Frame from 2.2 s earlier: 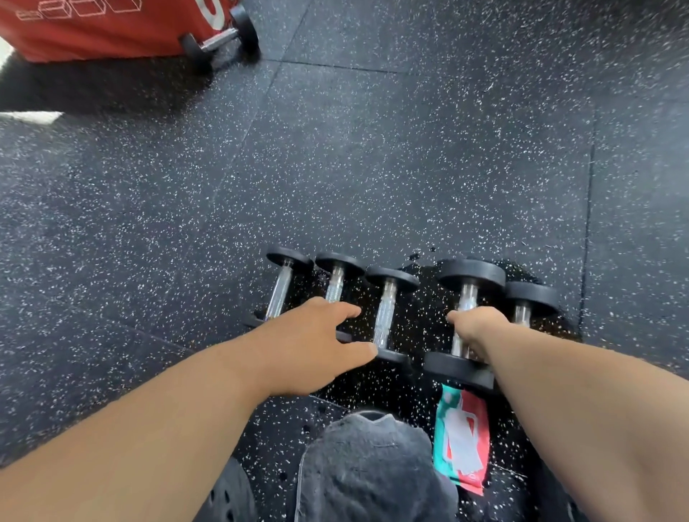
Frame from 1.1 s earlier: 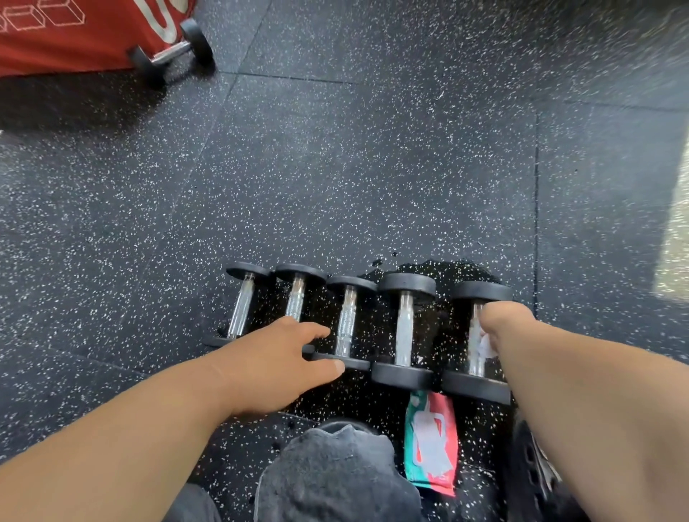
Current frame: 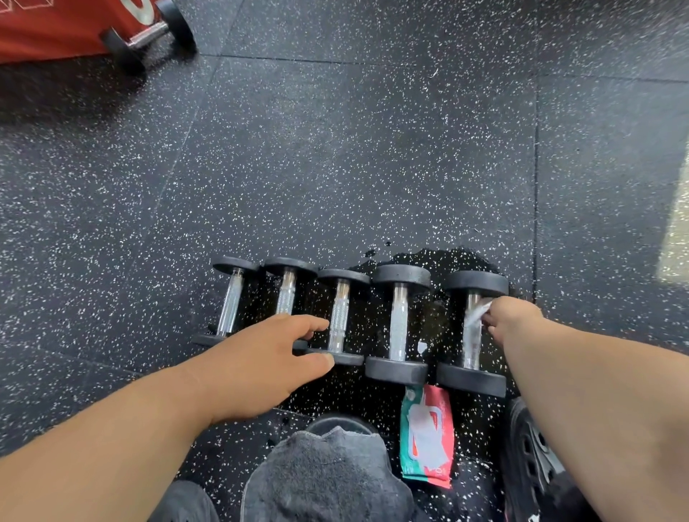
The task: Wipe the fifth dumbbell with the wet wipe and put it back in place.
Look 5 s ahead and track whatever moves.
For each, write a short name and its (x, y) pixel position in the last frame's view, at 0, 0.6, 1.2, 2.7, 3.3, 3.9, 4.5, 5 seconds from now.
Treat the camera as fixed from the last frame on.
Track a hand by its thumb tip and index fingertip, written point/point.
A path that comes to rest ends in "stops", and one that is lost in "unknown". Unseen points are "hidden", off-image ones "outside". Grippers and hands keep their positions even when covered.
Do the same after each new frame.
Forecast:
white wet wipe: (477, 316) (459, 312) hidden hidden hidden outside outside outside
left hand: (333, 347)/(332, 307) (334, 351)/(334, 310) (316, 356)/(325, 317) unknown
right hand: (496, 306)/(496, 306) (459, 297)/(466, 306) (462, 303)/(464, 304) outside outside outside outside outside

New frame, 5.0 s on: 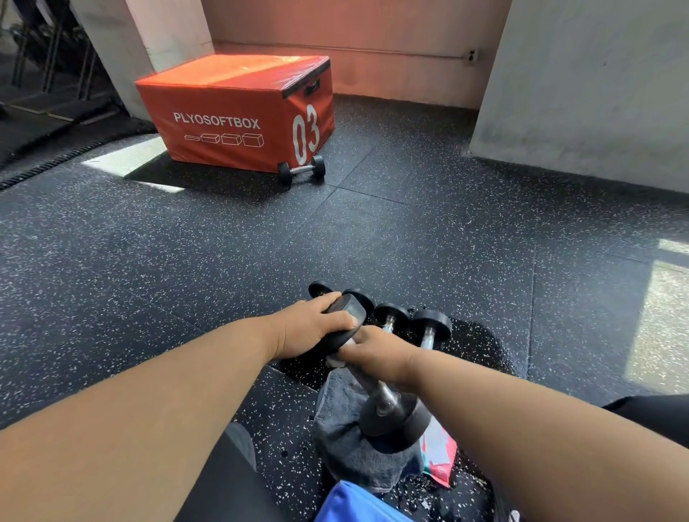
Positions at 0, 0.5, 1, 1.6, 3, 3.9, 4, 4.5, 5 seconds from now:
white wet wipe: (338, 360) (345, 346) (351, 350) hidden hidden hidden hidden hidden (349, 350)
right hand: (332, 353)/(337, 361) (331, 350)/(345, 352) (341, 377)/(346, 381) (326, 346)/(328, 347) (325, 359)/(327, 358) (326, 375)/(327, 356) (336, 364)/(339, 359) (335, 379)/(319, 353) (342, 374)/(346, 376)

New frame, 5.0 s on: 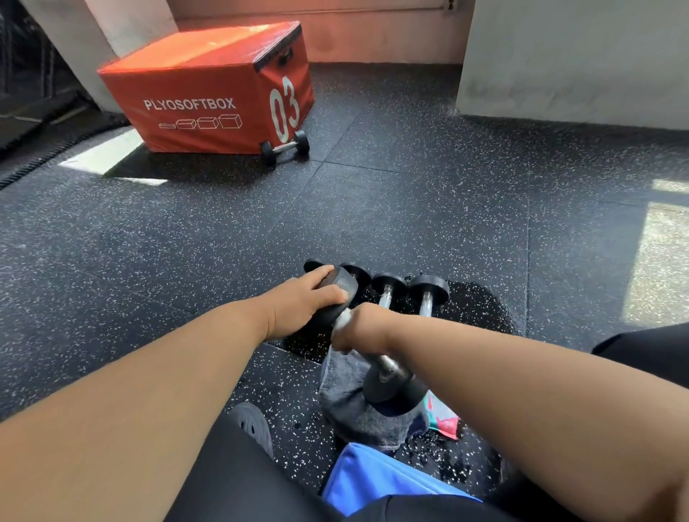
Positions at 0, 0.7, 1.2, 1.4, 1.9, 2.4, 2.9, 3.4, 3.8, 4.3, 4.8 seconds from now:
white wet wipe: (343, 321) (340, 321) (354, 333) (357, 338) (363, 347) (349, 335) (342, 341) (346, 329) (345, 330) (344, 332) (363, 347)
right hand: (339, 345)/(343, 346) (336, 321)/(341, 327) (349, 367)/(359, 364) (350, 368)/(368, 370) (359, 368)/(378, 362) (337, 358)/(359, 365) (350, 333)/(344, 343) (335, 341)/(358, 340) (340, 339)/(350, 325) (341, 342)/(362, 338) (362, 366)/(373, 361)

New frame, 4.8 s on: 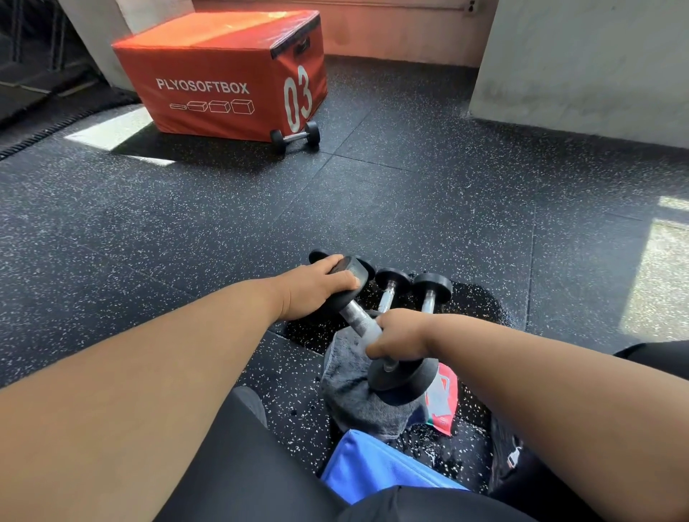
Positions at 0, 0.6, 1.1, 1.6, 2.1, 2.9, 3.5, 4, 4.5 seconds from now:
white wet wipe: (372, 336) (370, 332) (359, 317) (380, 344) (373, 338) (385, 359) (381, 349) (374, 346) (381, 350)
right hand: (371, 354)/(381, 350) (365, 351)/(379, 343) (354, 328)/(370, 328) (380, 374)/(389, 362) (362, 357)/(384, 343) (388, 362)/(387, 348) (380, 362)/(355, 315) (373, 349)/(348, 300) (379, 368)/(373, 341)

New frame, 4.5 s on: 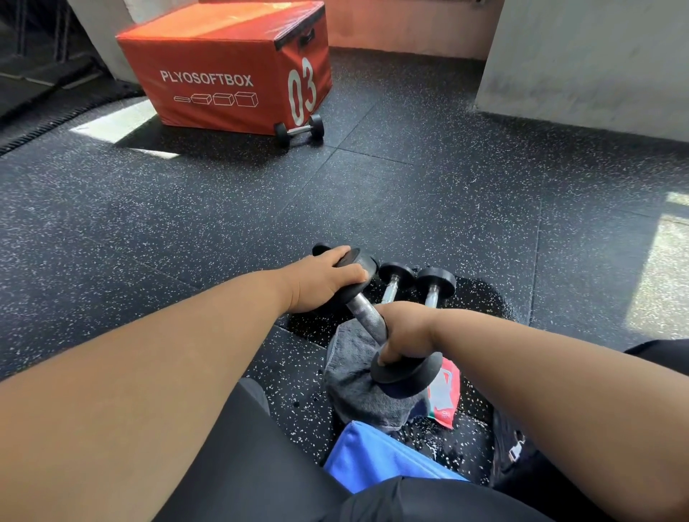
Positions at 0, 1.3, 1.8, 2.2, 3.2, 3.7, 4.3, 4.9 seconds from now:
white wet wipe: (383, 342) (380, 337) (399, 352) (380, 350) (383, 354) (382, 352) (387, 352) (381, 347)
left hand: (370, 272)/(352, 247) (370, 273)/(353, 247) (369, 271)/(351, 247) (364, 270)/(346, 279) (364, 274)/(348, 260) (362, 273)/(352, 270) (362, 272)/(347, 254) (367, 272)/(348, 256)
right hand: (381, 360)/(375, 333) (373, 358)/(377, 334) (404, 344)/(371, 308) (384, 345)/(384, 328) (383, 360)/(375, 330) (381, 368)/(372, 332) (394, 358)/(376, 328) (384, 363)/(380, 325)

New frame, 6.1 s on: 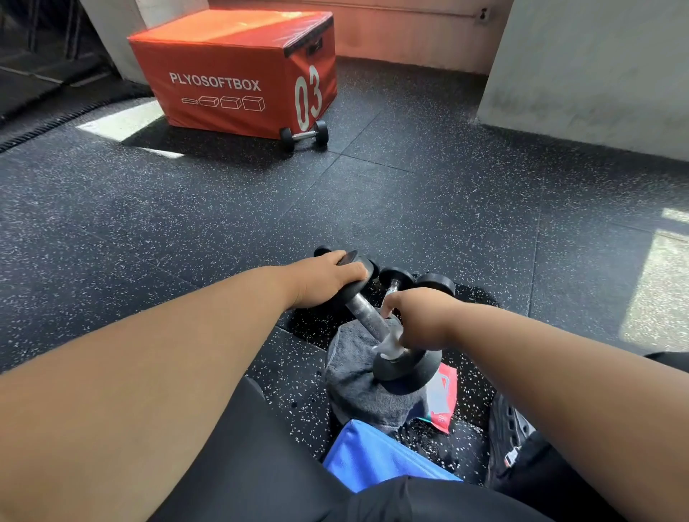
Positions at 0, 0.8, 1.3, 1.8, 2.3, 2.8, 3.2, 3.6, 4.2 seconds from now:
white wet wipe: (390, 343) (375, 317) (361, 307) (359, 319) (378, 324) (398, 350) (401, 345) (388, 351) (390, 352)
left hand: (369, 271)/(350, 259) (369, 270)/(352, 259) (375, 273)/(354, 250) (384, 276)/(363, 250) (386, 276)/(364, 249) (382, 278)/(359, 251) (379, 275)/(357, 249) stops
right hand: (394, 338)/(382, 312) (366, 332)/(364, 299) (352, 317)/(363, 317) (349, 312)/(347, 309) (374, 344)/(387, 342) (392, 373)/(399, 360) (400, 350)/(396, 343) (396, 362)/(403, 370) (396, 366)/(398, 365)

